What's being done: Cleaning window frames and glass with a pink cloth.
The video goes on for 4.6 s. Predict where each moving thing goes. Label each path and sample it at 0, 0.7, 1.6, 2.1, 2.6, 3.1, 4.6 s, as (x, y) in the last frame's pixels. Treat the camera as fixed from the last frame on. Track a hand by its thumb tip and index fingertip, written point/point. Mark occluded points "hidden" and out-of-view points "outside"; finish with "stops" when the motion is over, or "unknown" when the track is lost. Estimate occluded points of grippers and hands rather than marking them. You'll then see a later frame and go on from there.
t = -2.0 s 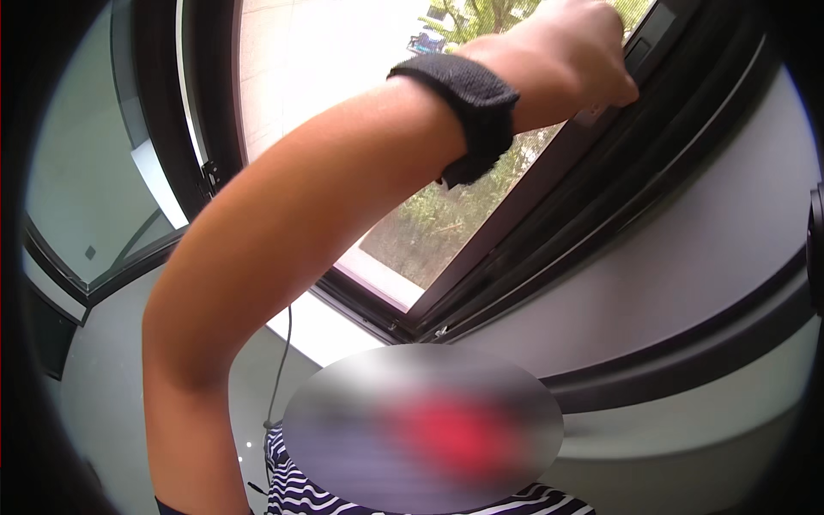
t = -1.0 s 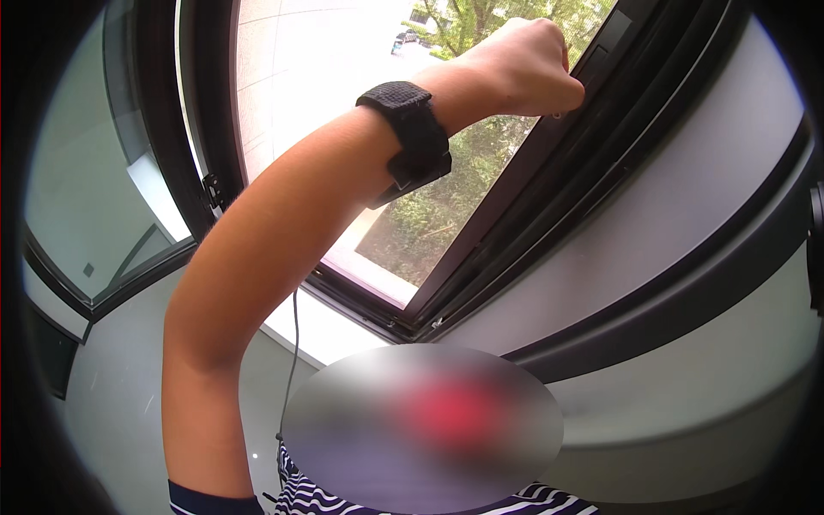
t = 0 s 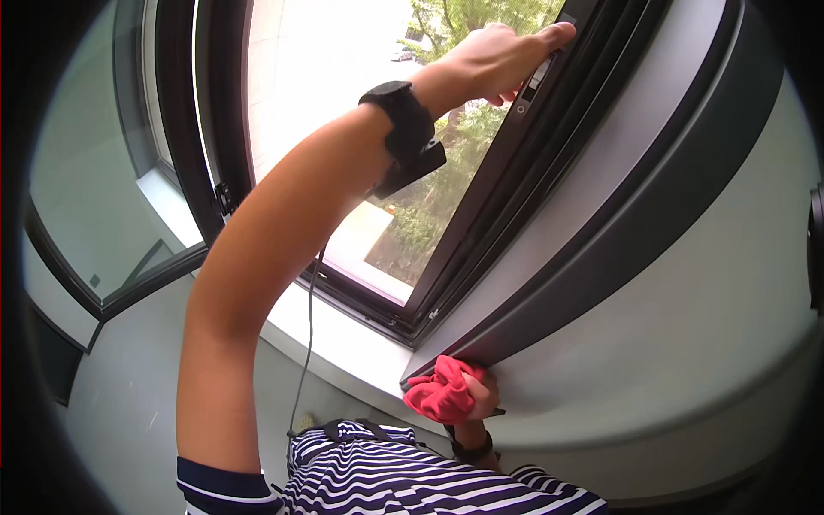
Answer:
pink cloth: (442, 391) (439, 392) (440, 390) (445, 395) (443, 400) (358, 441) (399, 505)
dark-framed glass window sash: (113, 174) (113, 174) (113, 174) (113, 174) (113, 174) (113, 174) (94, 235)
left hand: (572, 37)/(518, 76) (533, 80)/(518, 92) (532, 97)/(514, 96) (181, 400)/(185, 399) (93, 402)/(83, 398) (56, 293)/(41, 285) (166, 441)/(151, 428)
right hand: (440, 378)/(452, 374) (439, 387)/(459, 379) (441, 379)/(459, 377) (443, 386)/(447, 376) (454, 376)/(468, 362) (360, 419)/(372, 409) (385, 492)/(398, 484)

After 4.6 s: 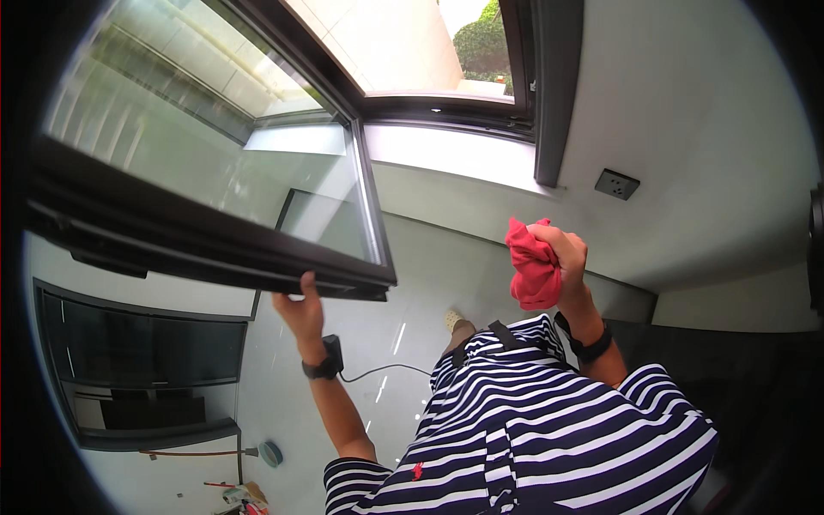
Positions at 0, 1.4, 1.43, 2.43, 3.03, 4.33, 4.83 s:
pink cloth: (533, 265) (525, 156) (524, 152) (503, 121) (502, 121) (500, 149) (475, 131)
dark-framed glass window sash: (219, 148) (417, 32) (419, 27) outside outside outside outside
left hand: (305, 273)/(291, 265) (507, 62)/(498, 26) (507, 63)/(498, 28) outside outside outside outside
right hand: (518, 252)/(527, 232) (516, 144)/(524, 121) (513, 137)/(521, 114) (499, 99)/(523, 95) (498, 93)/(521, 95) (506, 112)/(518, 108) (478, 102)/(487, 94)

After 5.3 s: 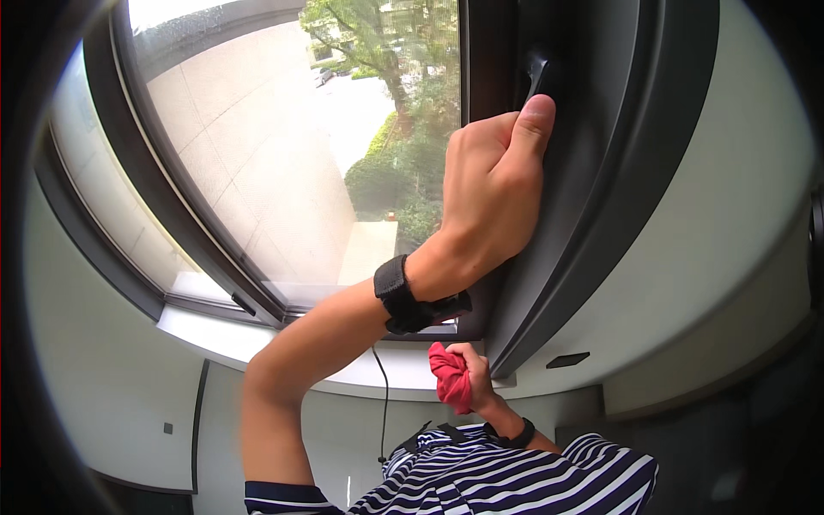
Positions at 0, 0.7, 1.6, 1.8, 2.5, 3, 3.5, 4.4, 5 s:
pink cloth: (449, 377) (450, 375) (360, 358) (321, 345) (297, 350) (405, 349) (465, 353) (347, 350) (214, 336)
left hand: (541, 95)/(511, 177) (364, 266)/(364, 268) (293, 384)/(279, 355) (326, 391)/(318, 355) (275, 357)/(262, 339) (267, 363)/(250, 347) (268, 361)/(252, 355) (207, 351)/(191, 331) (193, 348)/(189, 331)
right hand: (437, 367)/(447, 352) (450, 354)/(453, 344) (363, 344)/(363, 329) (324, 335)/(330, 321) (304, 368)/(302, 358) (386, 365)/(389, 357) (461, 366)/(468, 348) (346, 367)/(345, 349) (226, 356)/(218, 342)

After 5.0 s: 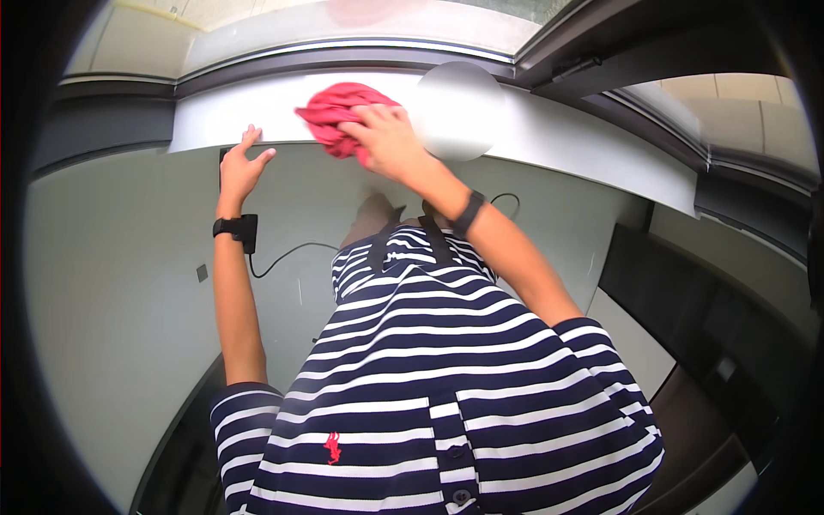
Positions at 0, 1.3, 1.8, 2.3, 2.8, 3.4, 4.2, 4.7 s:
pink cloth: (341, 116) (485, 86) (372, 71) (207, 86) (142, 100) (142, 92) hidden outside
left hand: (270, 153)/(250, 126) (232, 137)/(202, 119) (234, 141)/(207, 118) (228, 152)/(215, 123) (234, 145)/(217, 116) (235, 149)/(218, 120) (232, 151)/(216, 123) (228, 151)/(213, 117)
right hand: (374, 147)/(355, 126) (493, 90)/(493, 62) (364, 79)/(355, 60) (197, 107)/(190, 101) (143, 83)/(136, 79) (141, 73)/(136, 73) unknown

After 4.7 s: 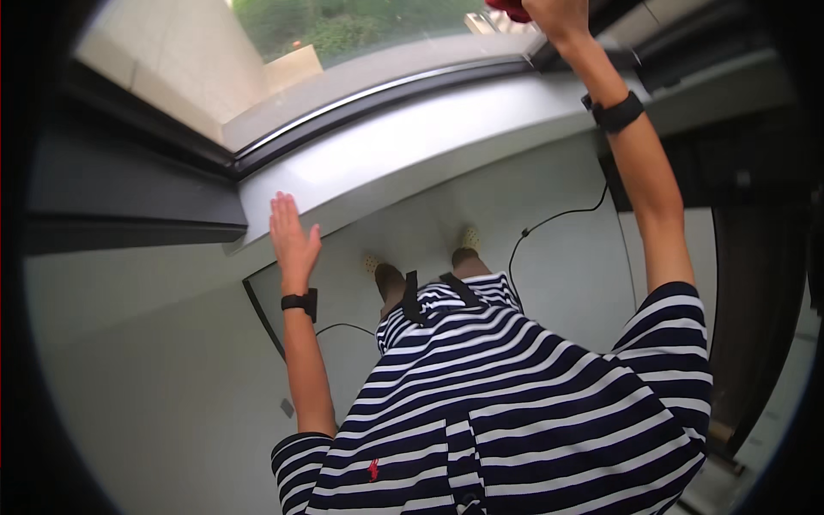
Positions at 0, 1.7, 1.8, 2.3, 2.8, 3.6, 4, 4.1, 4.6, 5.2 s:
pink cloth: (510, 9) (655, 339) (654, 341) (674, 360) (705, 343) (701, 344) (705, 288) (702, 293) (699, 342) (710, 299)
left hand: (312, 227)/(286, 193) (665, 326)/(658, 326) (667, 321)/(661, 321) (700, 281)/(699, 279) (696, 278)/(699, 268) (695, 277)/(701, 259) (694, 278)/(699, 261) (695, 280)/(700, 263) (695, 278)/(700, 261) (700, 285)/(703, 267)
right hand: outside (654, 339)/(658, 342) (652, 343)/(656, 346) (677, 360)/(675, 363) (706, 342)/(708, 351) (696, 341)/(702, 339) (700, 299)/(703, 290) (702, 306)/(701, 302) (698, 347)/(697, 347) (707, 304)/(707, 303)

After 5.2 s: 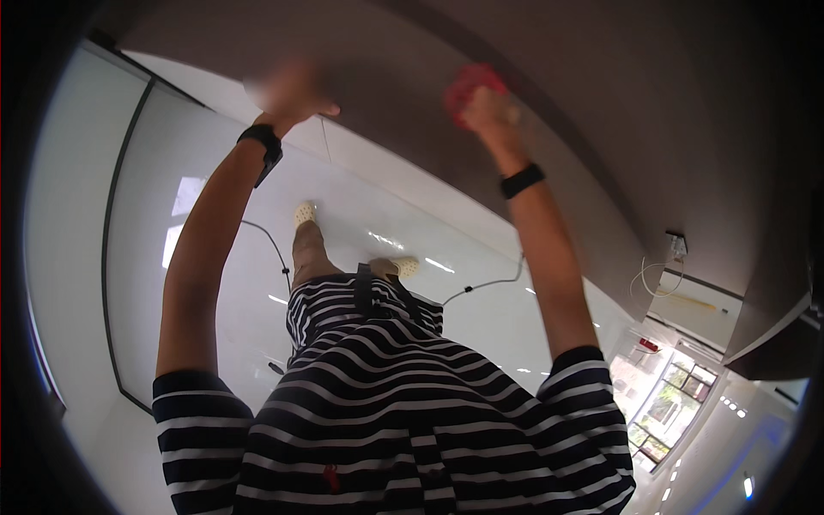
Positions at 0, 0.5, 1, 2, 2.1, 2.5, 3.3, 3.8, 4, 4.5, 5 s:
pink cloth: (472, 93) (454, 166) (416, 97) (496, 101) (548, 142) (347, 70) (245, 29) (511, 128) (526, 190) (422, 71) (387, 105)
left hand: (326, 113)/(313, 68) (264, 84)/(235, 42) (250, 93)/(220, 53) (215, 93)/(210, 44) (219, 92)/(217, 33) (212, 83)/(203, 49) (234, 77)/(217, 40) (210, 76)/(202, 51) (189, 78)/(180, 53) (197, 73)/(188, 42) (205, 73)/(188, 48)
right hand: (466, 110)/(473, 108) (457, 181)/(471, 176) (420, 126)/(425, 120) (460, 115)/(471, 119) (530, 146)/(536, 143) (375, 76)/(392, 78) (247, 44)/(264, 39) (500, 139)/(513, 154) (517, 182)/(527, 188) (398, 80)/(413, 78) (390, 128)/(413, 126)

